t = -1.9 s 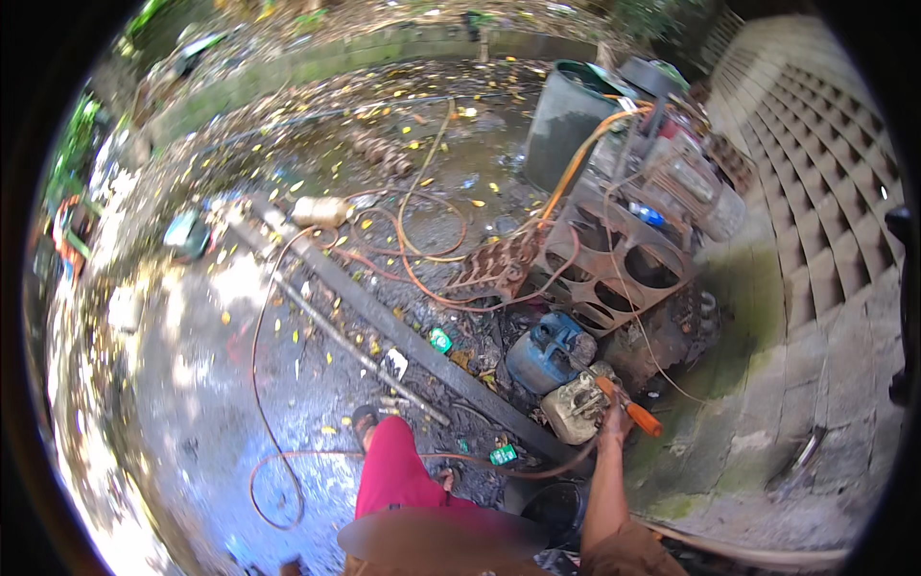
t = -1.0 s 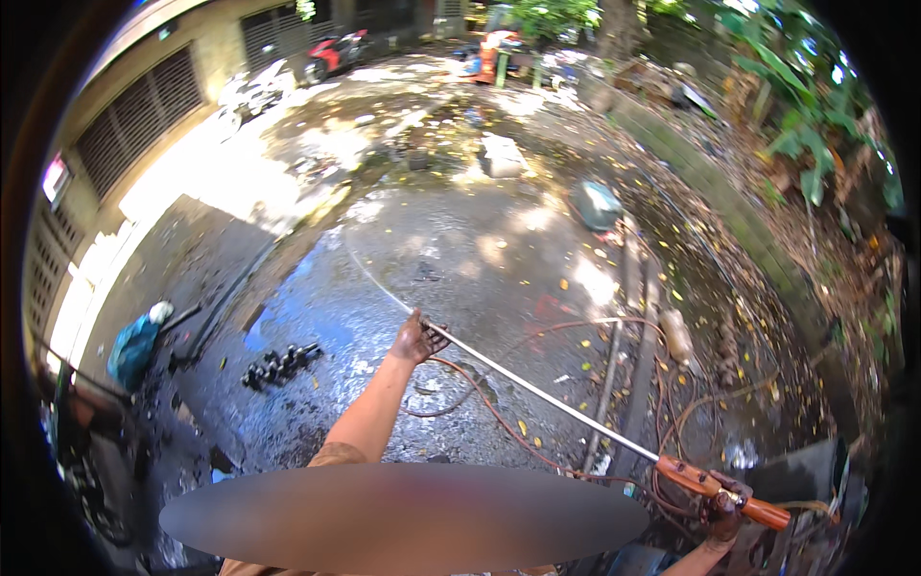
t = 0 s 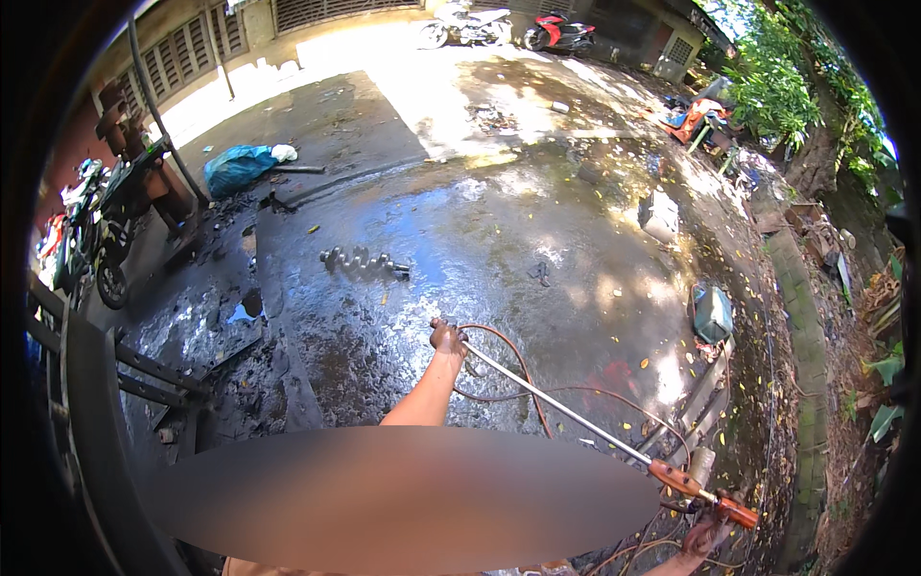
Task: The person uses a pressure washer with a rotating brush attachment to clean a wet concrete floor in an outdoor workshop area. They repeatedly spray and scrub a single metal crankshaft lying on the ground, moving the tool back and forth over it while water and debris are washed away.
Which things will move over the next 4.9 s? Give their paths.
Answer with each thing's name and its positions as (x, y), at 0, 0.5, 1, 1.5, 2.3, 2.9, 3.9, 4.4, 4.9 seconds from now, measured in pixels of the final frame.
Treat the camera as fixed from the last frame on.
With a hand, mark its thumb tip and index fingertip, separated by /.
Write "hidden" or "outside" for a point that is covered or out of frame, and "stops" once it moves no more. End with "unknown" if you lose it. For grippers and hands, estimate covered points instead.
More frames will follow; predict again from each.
pressure washer spray wand with orange handle: (597, 431) (617, 423) (621, 436) (587, 458) (574, 445) (581, 422) (576, 450) (549, 476) (538, 437)
left hand: (435, 317)/(441, 321) (427, 292)/(439, 305) (389, 210)/(402, 227) (357, 187)/(372, 207) (344, 225)/(354, 203) (359, 262)/(379, 240) (369, 212)/(366, 224) (365, 212)/(361, 223) (358, 222)/(346, 228)
right hand: (731, 511)/(737, 494) (728, 495)/(730, 484) (753, 560)/(755, 547) outside/(754, 566) (753, 570)/(766, 543) (734, 542)/(740, 524) outside/(733, 566) outside/(737, 572) outside/(729, 561)

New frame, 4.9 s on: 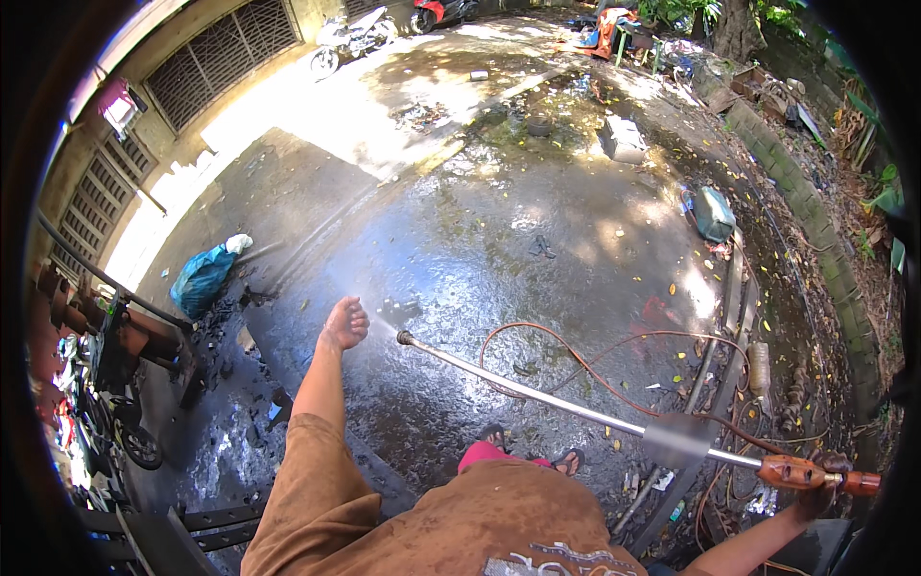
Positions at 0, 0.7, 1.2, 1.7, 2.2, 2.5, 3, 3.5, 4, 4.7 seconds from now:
pressure washer spray wand with orange handle: (633, 429) (687, 401) (705, 443) (702, 495) (677, 497) (689, 486) (696, 478) (690, 472) (690, 473) (698, 471)
left hand: (358, 298)/(349, 310) (468, 307)/(493, 306) (567, 327)/(585, 335) (674, 391)/(684, 406) (679, 411)/(684, 430) (681, 405)/(689, 423) (693, 402)/(702, 406) (676, 393)/(688, 403) (675, 389)/(684, 405) (679, 385)/(689, 398)
right hand: (828, 491)/(829, 467) (794, 444)/(786, 435) (779, 516)/(771, 513) (685, 365)/(685, 351) (653, 350)/(654, 347) (659, 333)/(661, 328) (673, 275)/(654, 298) (656, 280)/(645, 296) (660, 306)/(649, 303) (661, 274)/(634, 306)

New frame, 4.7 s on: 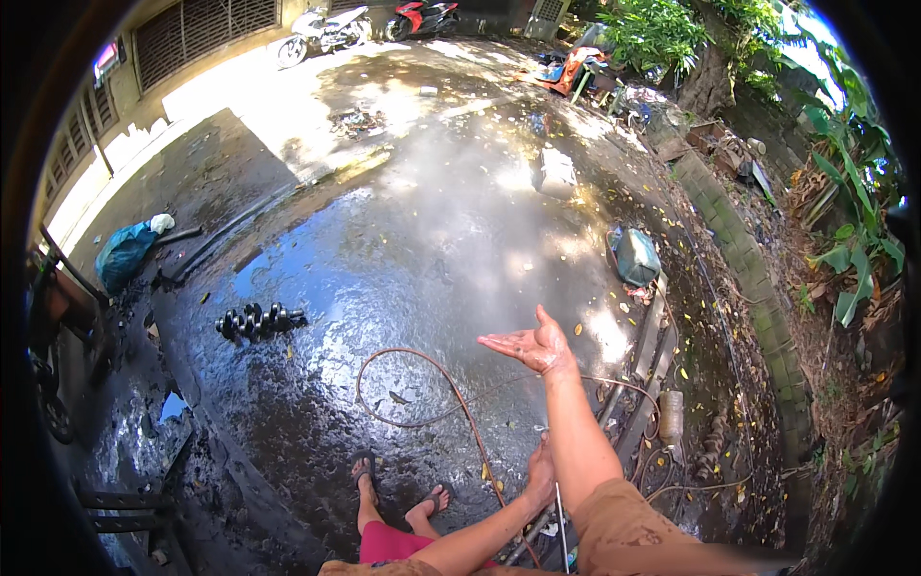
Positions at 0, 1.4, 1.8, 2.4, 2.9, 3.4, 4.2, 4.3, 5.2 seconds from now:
pressure washer spray wand with orange handle: (563, 533) (465, 439) (323, 349) (232, 277) (214, 248) (178, 247) (130, 260) (129, 263) (115, 270)
left hand: (544, 433)/(558, 449) (295, 365)/(309, 366) (282, 363)/(289, 369) (246, 574)/(251, 574) (254, 543)/(260, 545) (228, 530)/(236, 532) (179, 521)/(186, 524) (179, 522)/(186, 525) (173, 519)/(179, 521)
right hand: (536, 304)/(503, 337) (621, 465)/(587, 468) (381, 388)/(392, 349) (244, 275)/(249, 260) (220, 241)/(224, 236) (183, 239)/(187, 238) (132, 253)/(132, 256) (130, 255)/(131, 258) (113, 265)/(118, 265)

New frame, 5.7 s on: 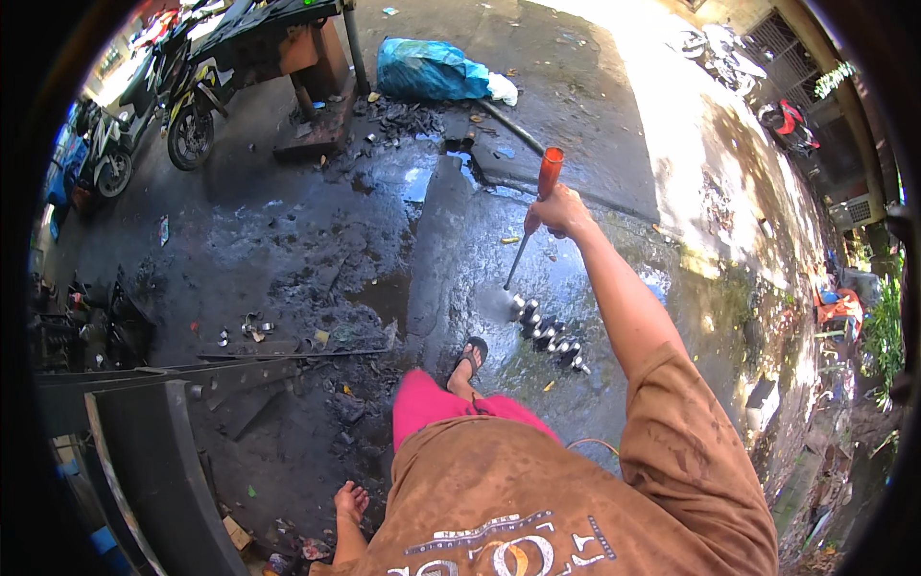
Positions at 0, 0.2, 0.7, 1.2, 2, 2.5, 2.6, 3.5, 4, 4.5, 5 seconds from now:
pressure washer spray wand with orange handle: (530, 228) (524, 211) (524, 194) (554, 214) (635, 365) (637, 433) (633, 440) (590, 453) (577, 457) stops
left hand: (348, 481)/(351, 483) (347, 470)/(351, 472) (280, 365)/(284, 369) (284, 303)/(286, 309) (304, 281)/(305, 288) (331, 275)/(332, 282) (334, 302)/(335, 308) (283, 330)/(280, 334) (273, 318)/(270, 325) (272, 334)/(268, 340) (269, 332)/(266, 336)
right hand: (537, 222)/(542, 220) (528, 208)/(533, 205) (529, 193)/(536, 194) (561, 207)/(561, 215) (652, 376)/(656, 378) (642, 453)/(641, 453) (639, 459)/(640, 458) (591, 475)/(586, 472) (575, 480)/(567, 479) stops

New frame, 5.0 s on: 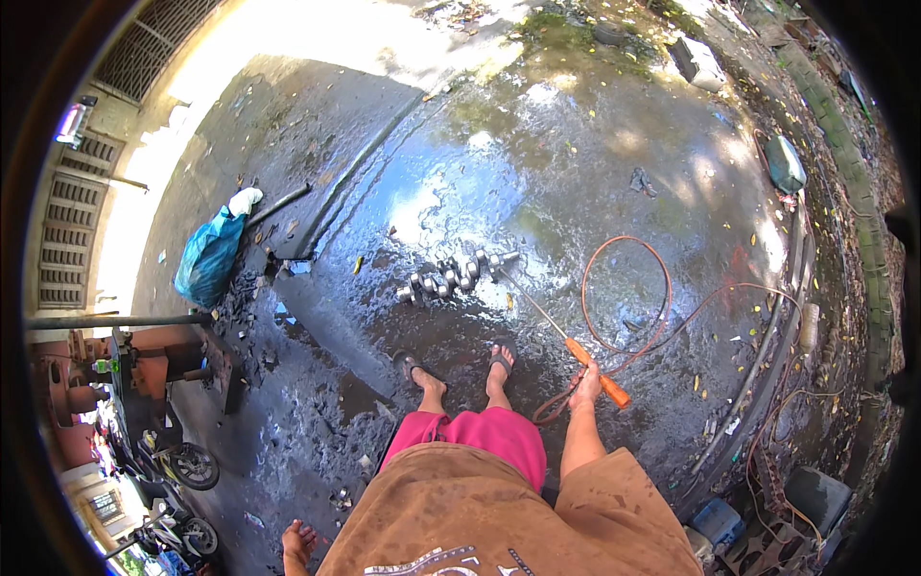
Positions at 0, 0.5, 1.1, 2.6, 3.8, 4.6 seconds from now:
pressure washer spray wand with orange handle: (567, 340) (566, 339) (558, 351) (555, 382) (311, 266) (302, 276)
left hand: (294, 520)/(300, 521) (293, 518)/(300, 520) (283, 520)/(289, 522) (606, 488)/(636, 469) (304, 421)/(308, 420) (307, 417)/(311, 417)
right hand: (593, 359)/(586, 366) (592, 359)/(585, 365) (582, 374)/(573, 382) (583, 412)/(590, 396) (312, 253)/(322, 251) (301, 262)/(314, 246)

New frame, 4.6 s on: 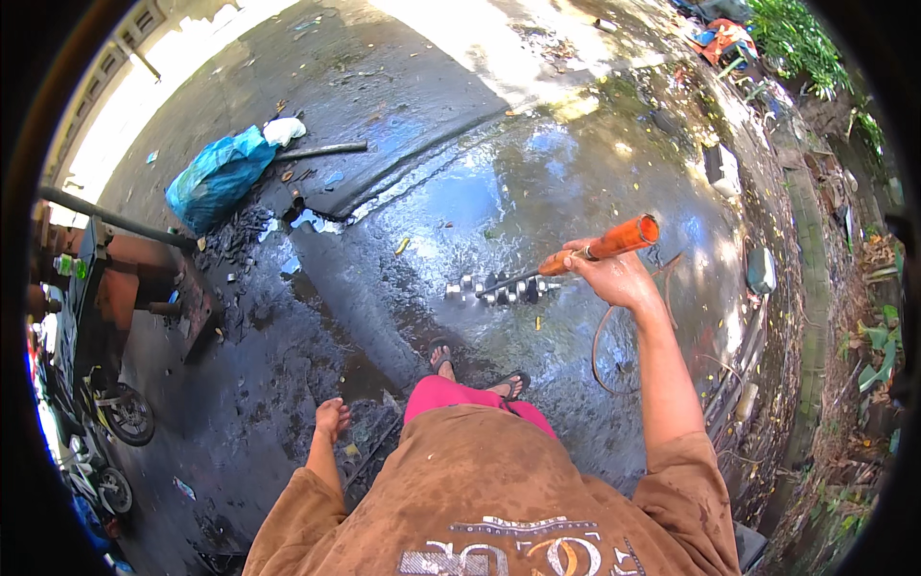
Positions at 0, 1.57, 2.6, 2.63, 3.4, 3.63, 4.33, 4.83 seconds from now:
pressure washer spray wand with orange handle: (547, 268) (593, 402) (575, 402) (575, 402) (562, 399) (562, 398) (566, 406) (554, 397)
left hand: (341, 398)/(342, 399) (590, 369)/(597, 378) (563, 380)/(565, 389) (562, 380)/(565, 389) (551, 373)/(552, 382) (551, 373)/(551, 382) (550, 375)/(554, 383) (539, 365)/(542, 372)
right hand: (571, 260)/(570, 248) (653, 459)/(646, 456) (599, 462)/(605, 452) (598, 462)/(603, 452) (580, 455)/(585, 447) (579, 455)/(584, 446) (591, 472)/(595, 462) (577, 459)/(581, 450)

